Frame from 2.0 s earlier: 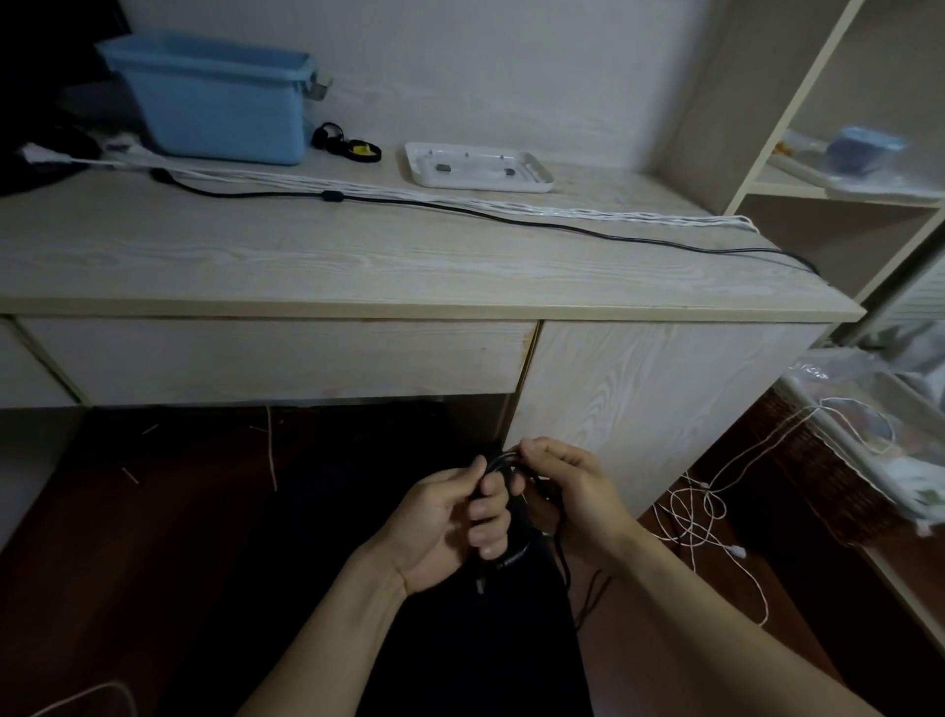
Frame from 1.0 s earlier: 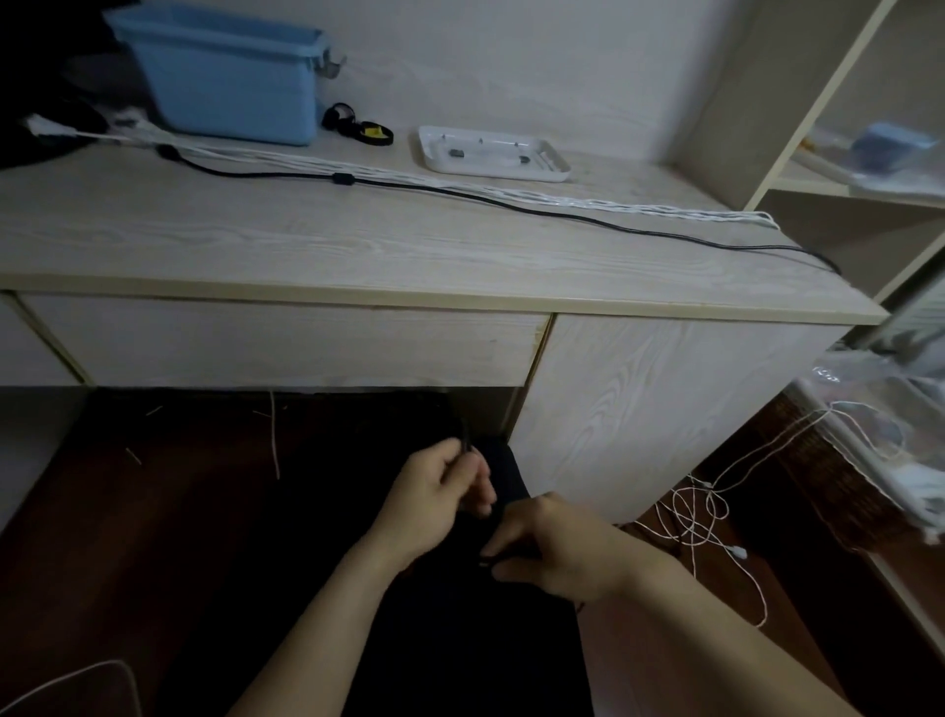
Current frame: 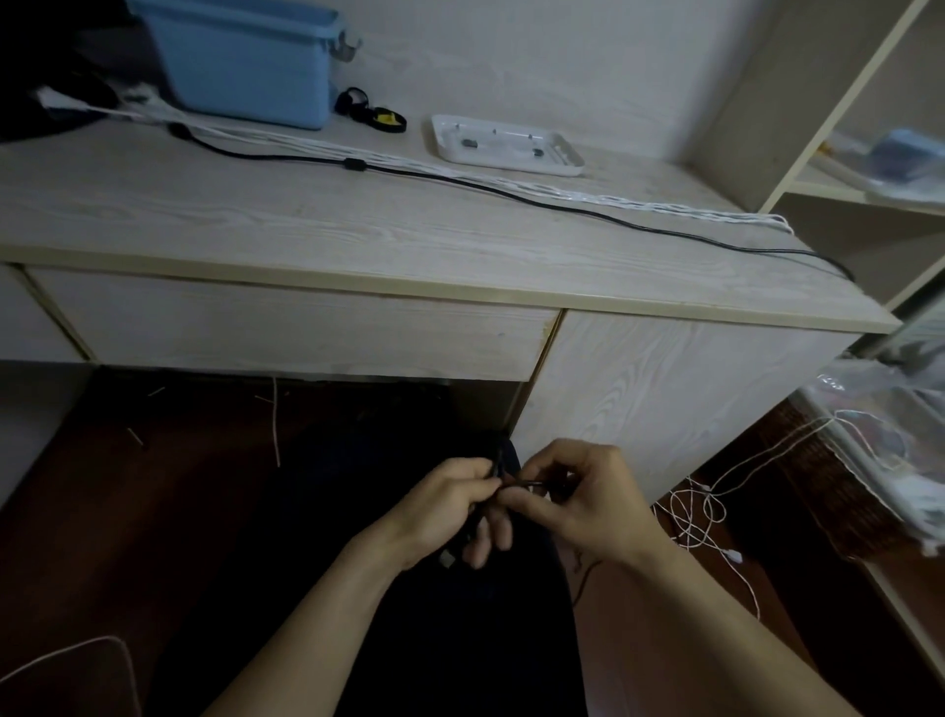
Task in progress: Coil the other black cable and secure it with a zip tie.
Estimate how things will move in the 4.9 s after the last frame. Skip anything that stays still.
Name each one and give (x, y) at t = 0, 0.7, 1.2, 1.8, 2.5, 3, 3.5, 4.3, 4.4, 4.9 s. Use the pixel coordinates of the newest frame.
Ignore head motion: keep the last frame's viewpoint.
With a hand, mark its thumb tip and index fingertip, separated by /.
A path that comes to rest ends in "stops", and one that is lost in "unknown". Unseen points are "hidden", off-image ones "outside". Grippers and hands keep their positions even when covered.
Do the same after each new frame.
black USB cable: (495, 506) (512, 514) (413, 434) (466, 501) (472, 477) (473, 482) (394, 456) (403, 438) (374, 429) (430, 455)
left hand: (503, 473)/(510, 505) (498, 464)/(486, 494) (356, 417)/(356, 446) (474, 458)/(487, 471) (447, 416)/(430, 461) (448, 427)/(429, 460) (345, 428)/(346, 448) (356, 400)/(352, 426) (323, 397)/(321, 420) (432, 409)/(437, 446)
right hand: (503, 489)/(519, 476) (521, 441)/(531, 485) (538, 460)/(540, 478) (473, 548)/(489, 562) (540, 453)/(540, 485) (520, 459)/(552, 506) (527, 485)/(530, 494) (536, 449)/(525, 474) (526, 469)/(525, 472) (482, 519)/(468, 518)

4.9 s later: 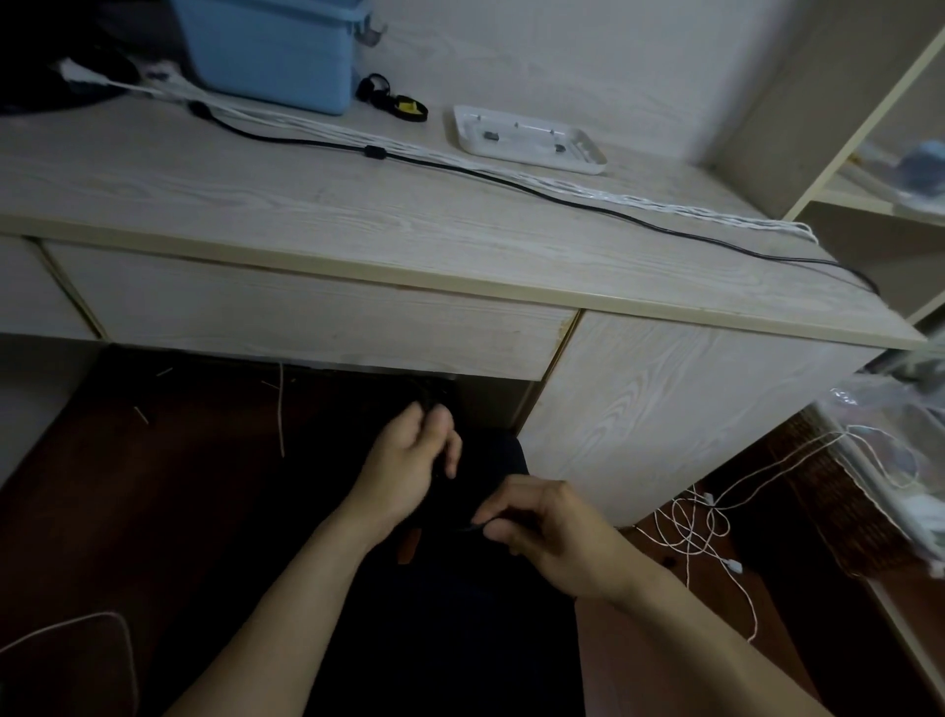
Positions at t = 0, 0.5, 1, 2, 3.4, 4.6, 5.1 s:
black USB cable: (440, 451) (473, 495) (484, 491) (387, 438) (476, 482) (418, 439) (456, 461)
left hand: (444, 405)/(447, 442) (474, 435)/(435, 487) (477, 424)/(458, 472) (330, 418)/(330, 446) (471, 432)/(451, 477) (371, 402)/(355, 433) (451, 416)/(465, 426)
right hand: (490, 519)/(475, 517) (499, 464)/(481, 458) (505, 455)/(499, 449) (537, 457)/(546, 460) (532, 468)/(541, 471) (541, 453)/(544, 454) (490, 546)/(459, 537)

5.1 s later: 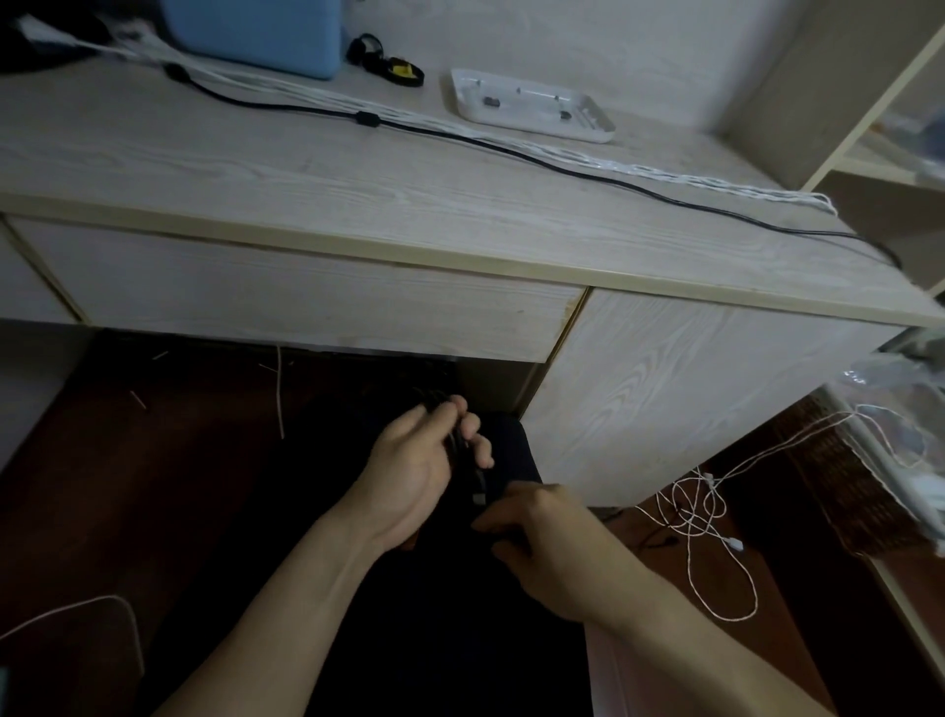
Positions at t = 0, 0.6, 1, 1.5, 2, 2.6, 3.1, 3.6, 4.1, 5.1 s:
black USB cable: (458, 448) (493, 454) (488, 504) (499, 486) (503, 492) (485, 464) (436, 428) (377, 406) (454, 470) (404, 434)
left hand: (452, 401)/(467, 412) (500, 443)/(512, 445) (512, 474)/(481, 527) (484, 406)/(452, 471) (485, 431)/(456, 472) (454, 394)/(434, 444) (396, 371)/(385, 417) (329, 357)/(321, 402) (446, 403)/(399, 454) (363, 382)/(364, 409)
right hand: (494, 535)/(462, 526) (483, 500)/(520, 502) (503, 505)/(521, 455) (532, 406)/(508, 470) (519, 421)/(508, 469) (512, 463)/(498, 464) (558, 438)/(547, 476) (652, 384)/(630, 436) (570, 431)/(602, 391) (550, 432)/(553, 451)

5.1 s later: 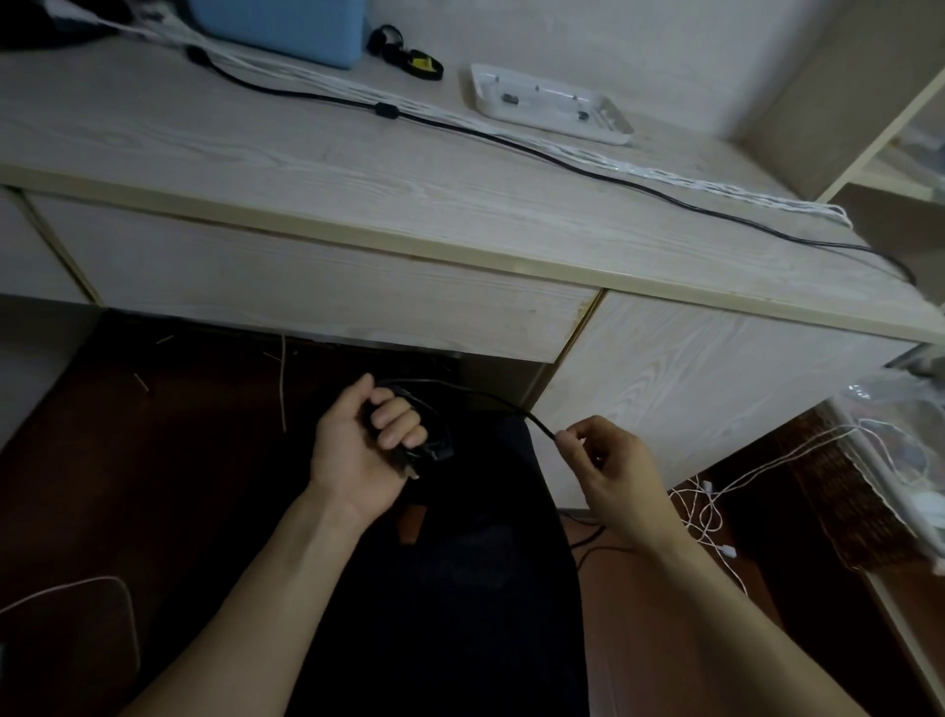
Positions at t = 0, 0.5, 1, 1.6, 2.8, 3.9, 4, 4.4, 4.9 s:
black USB cable: (412, 427) (449, 442) (486, 457) (494, 480) (374, 434) (502, 489) (511, 490) (488, 469) (392, 422)
left hand: (373, 374)/(374, 401) (446, 393)/(450, 410) (502, 444)/(486, 464) (478, 397)/(454, 452) (316, 409)/(341, 419) (484, 415)/(481, 459) (477, 420)/(499, 455) (458, 409)/(468, 440) (317, 397)/(357, 400)
right hand: (558, 432)/(560, 451) (480, 513)/(488, 516) (482, 500)/(500, 481) (514, 439)/(503, 462) (522, 509)/(518, 513) (533, 432)/(519, 472) (538, 426)/(523, 461) (537, 455)/(529, 465) (549, 475)/(534, 465)

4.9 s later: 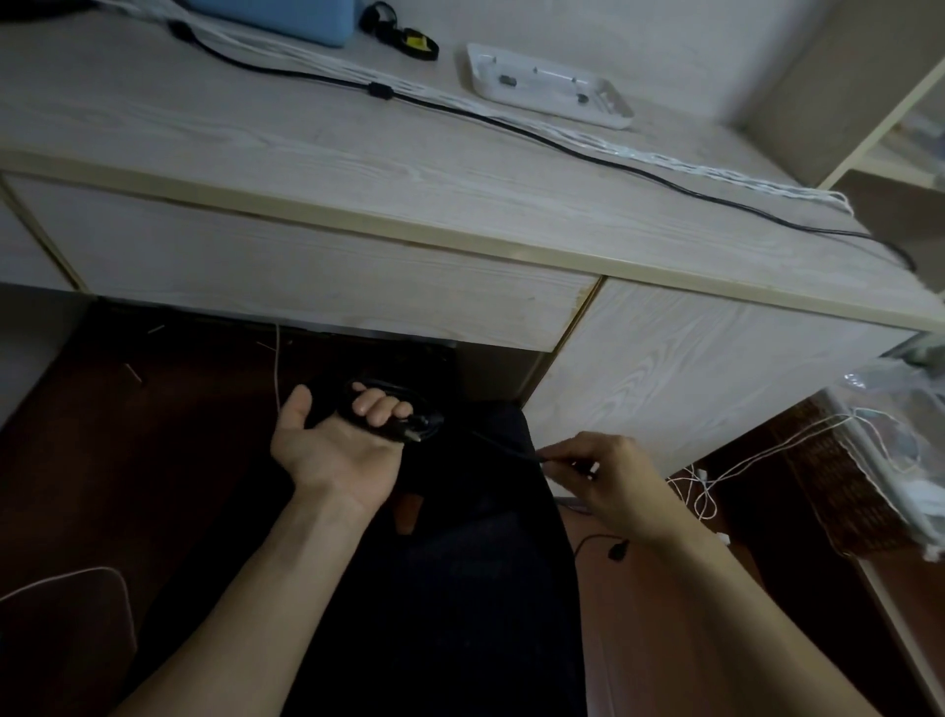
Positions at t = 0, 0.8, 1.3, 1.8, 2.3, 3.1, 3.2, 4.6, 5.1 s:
black USB cable: (387, 412) (510, 477) (467, 446) (432, 431) (465, 433) (502, 498) (515, 508) (552, 425) (541, 201)
left hand: (311, 388)/(351, 390) (517, 447)/(514, 499) (430, 380)/(429, 422) (417, 381)/(410, 384) (489, 422)/(494, 420) (535, 496)/(530, 505) (535, 499)/(524, 522) (548, 340)/(536, 401) (559, 126)/(566, 141)
right hand: (546, 465)/(532, 455) (500, 489)/(533, 457) (555, 420)/(548, 420) (520, 486)/(513, 480) (465, 515)/(464, 490) (493, 442)/(494, 457) (496, 446)/(512, 460) (558, 330)/(543, 352) (568, 97)/(566, 139)

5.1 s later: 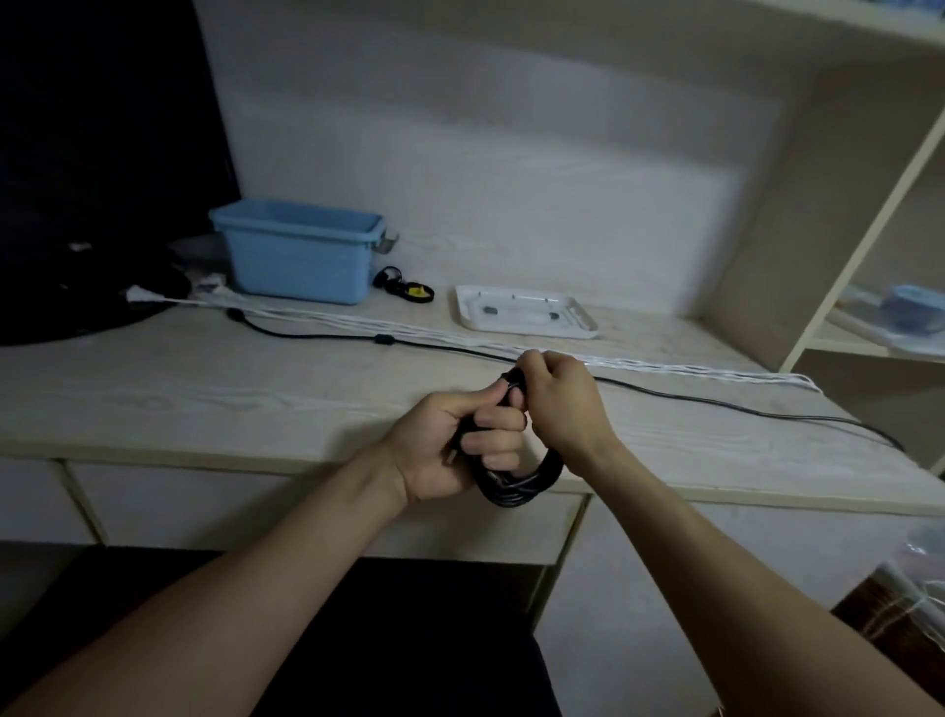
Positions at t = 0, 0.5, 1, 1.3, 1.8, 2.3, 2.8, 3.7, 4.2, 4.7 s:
black USB cable: (512, 444) (402, 262) (354, 257) (358, 259) (369, 264) (393, 281) (395, 283) (408, 290) (409, 286) (414, 297)
black strap tie: (388, 279) (392, 279) (396, 279) (397, 267) (418, 283) (419, 298) (439, 302) (446, 349) (434, 345) (426, 322)
left hand: (517, 391)/(523, 404) (412, 259)/(407, 292) (366, 255)/(368, 285) (369, 259)/(372, 283) (385, 266)/(385, 281) (411, 283)/(407, 298) (411, 281)/(409, 303) (427, 292)/(417, 311) (417, 278)/(423, 302) (407, 271)/(401, 295)
right hand: (526, 357)/(529, 389) (488, 330)/(500, 317) (407, 282)/(403, 274) (398, 270)/(398, 276) (425, 266)/(415, 279) (427, 283)/(415, 301) (421, 280)/(418, 300) (426, 309)/(422, 324) (420, 312)/(404, 318) (413, 321)/(397, 312)

